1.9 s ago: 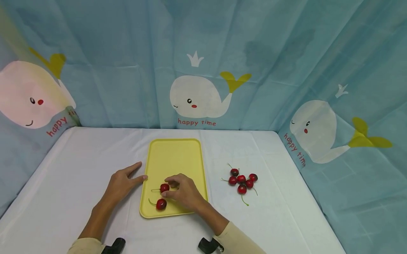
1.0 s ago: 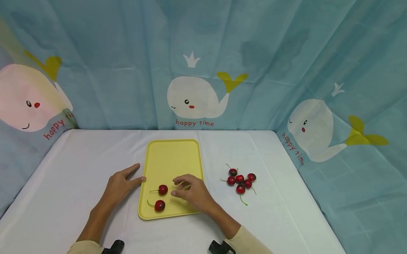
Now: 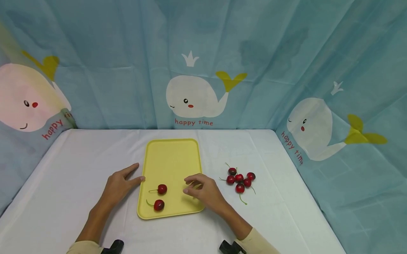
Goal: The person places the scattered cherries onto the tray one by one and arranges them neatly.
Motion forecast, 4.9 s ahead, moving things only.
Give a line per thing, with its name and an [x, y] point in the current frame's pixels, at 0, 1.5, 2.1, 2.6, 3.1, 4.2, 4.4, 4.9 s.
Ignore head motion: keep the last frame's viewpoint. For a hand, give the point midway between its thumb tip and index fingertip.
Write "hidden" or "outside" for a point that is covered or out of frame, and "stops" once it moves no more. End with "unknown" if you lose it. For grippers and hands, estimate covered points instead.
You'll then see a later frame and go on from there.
right hand: [179, 188] [208, 182] [215, 180] [221, 179] [224, 179] [223, 183] stops

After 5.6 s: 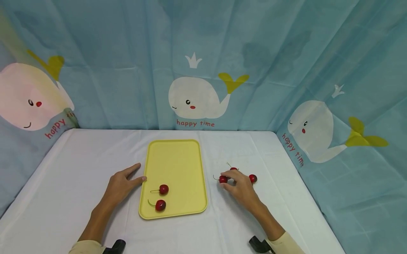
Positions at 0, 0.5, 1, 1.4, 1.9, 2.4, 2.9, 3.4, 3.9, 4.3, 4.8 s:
red cherry with stem: [223, 180] [218, 180] [211, 179] [207, 180] [201, 179] [196, 180] [189, 179] [179, 179] [173, 180] [171, 179] [167, 178]
right hand: [217, 182] [212, 182] [204, 181] [200, 181] [194, 181] [189, 181] [182, 180] [172, 181] [166, 182] [164, 180] [159, 179]

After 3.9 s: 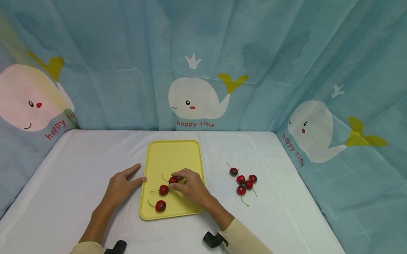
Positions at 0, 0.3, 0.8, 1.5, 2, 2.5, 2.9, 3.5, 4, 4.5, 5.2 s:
red cherry with stem: [173, 181] [171, 179] [167, 178] [165, 178] [164, 179] [163, 179] stops
right hand: [166, 182] [164, 181] [159, 180] [156, 179] [156, 179] [155, 180] [156, 180] [162, 179] [171, 179] [177, 179] [190, 179]

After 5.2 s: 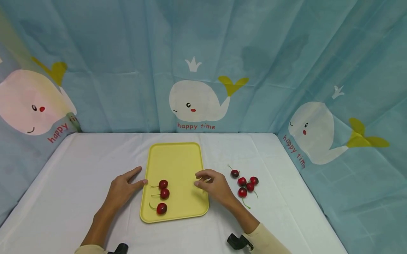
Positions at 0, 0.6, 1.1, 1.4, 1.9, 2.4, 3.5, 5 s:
right hand: [191, 181] [202, 181] [213, 180] [218, 180] [229, 179] [239, 178] [252, 177] [253, 179]

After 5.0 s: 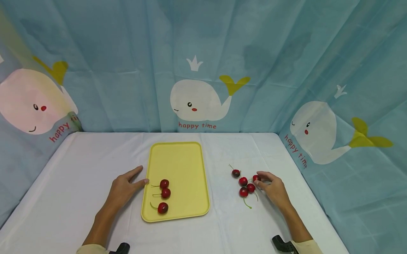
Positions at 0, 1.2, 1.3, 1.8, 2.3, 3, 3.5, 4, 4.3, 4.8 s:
red cherry with stem: [256, 179] [250, 175] [249, 175] [243, 174] [235, 173] [225, 172] [218, 172] [209, 172] [204, 171] [195, 172]
right hand: [254, 178] [247, 175] [246, 175] [239, 174] [231, 174] [221, 172] [214, 172] [204, 172] [199, 171] [189, 171]

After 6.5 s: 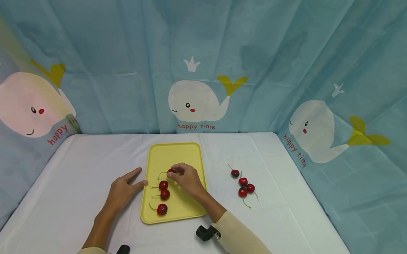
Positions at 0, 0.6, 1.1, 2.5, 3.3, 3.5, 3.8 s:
right hand: [164, 173] [158, 175] [157, 175] [165, 173] [173, 175] [177, 175] [182, 177]

